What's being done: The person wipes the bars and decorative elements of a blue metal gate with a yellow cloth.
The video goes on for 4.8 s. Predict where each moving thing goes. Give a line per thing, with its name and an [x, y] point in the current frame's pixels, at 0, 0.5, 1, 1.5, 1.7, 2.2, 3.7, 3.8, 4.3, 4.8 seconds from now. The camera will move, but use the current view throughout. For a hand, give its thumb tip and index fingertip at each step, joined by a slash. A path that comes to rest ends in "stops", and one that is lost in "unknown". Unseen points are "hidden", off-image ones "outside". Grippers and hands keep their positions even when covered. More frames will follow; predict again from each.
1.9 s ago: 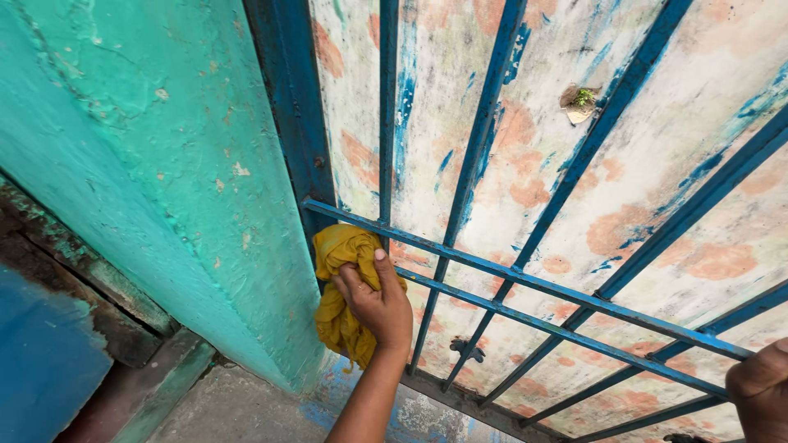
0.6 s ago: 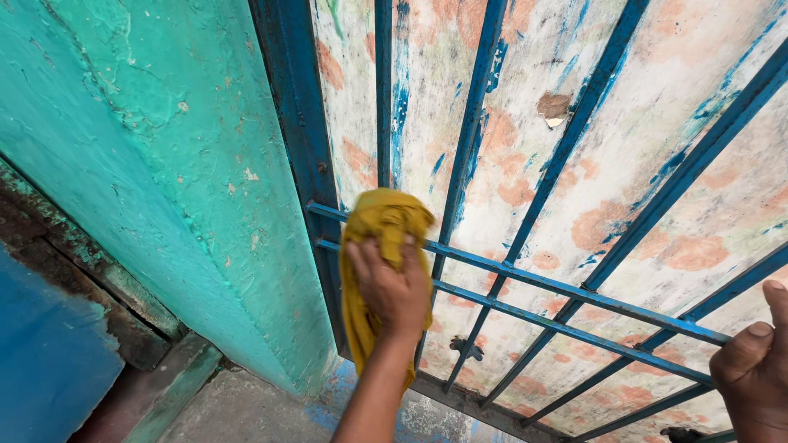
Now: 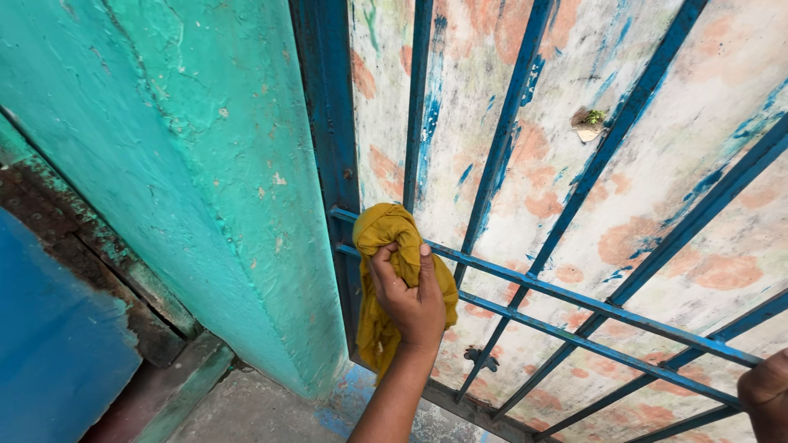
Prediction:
yellow cloth: [394, 265] [374, 265] [335, 249] [489, 315] [367, 268] [420, 282] [430, 291] [460, 297] [361, 272] [407, 274]
left hand: [422, 244]/[398, 238] [411, 245]/[387, 240] [362, 227]/[344, 224] [483, 291]/[462, 274] [345, 224]/[323, 223] [455, 265]/[441, 259] [497, 275]/[467, 257] [523, 295]/[497, 270] [367, 240]/[347, 228] [417, 249]/[398, 230]

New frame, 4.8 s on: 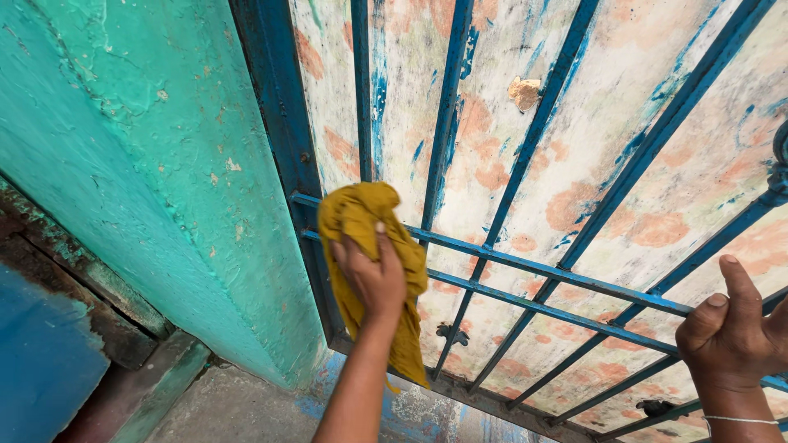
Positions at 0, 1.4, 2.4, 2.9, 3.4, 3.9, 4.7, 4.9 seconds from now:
yellow cloth: [373, 252] [343, 252] [329, 267] [459, 323] [358, 257] [363, 276] [372, 261] [321, 231]
left hand: [382, 228]/[363, 211] [341, 243]/[328, 241] [342, 237]/[336, 238] [433, 283]/[422, 274] [398, 224]/[378, 221] [328, 207]/[311, 201] [341, 205]/[322, 200] [322, 210]/[300, 205]

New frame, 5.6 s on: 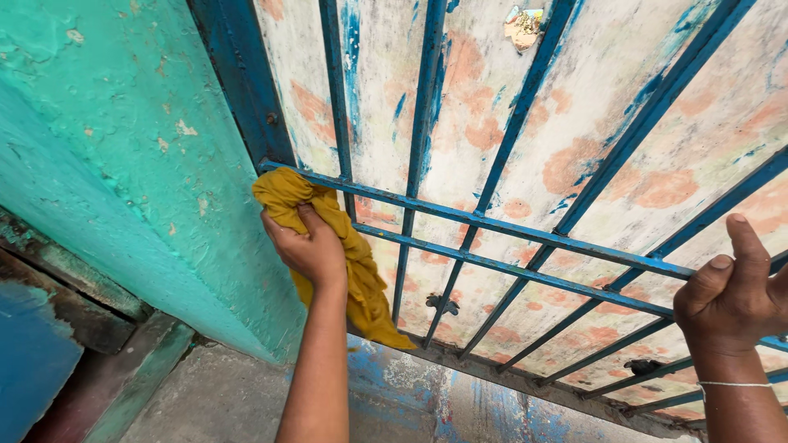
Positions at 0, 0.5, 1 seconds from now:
yellow cloth: [330, 240] [452, 286] [313, 230]
left hand: [307, 205]/[284, 202] [477, 281]/[460, 263] [292, 226]/[277, 224]

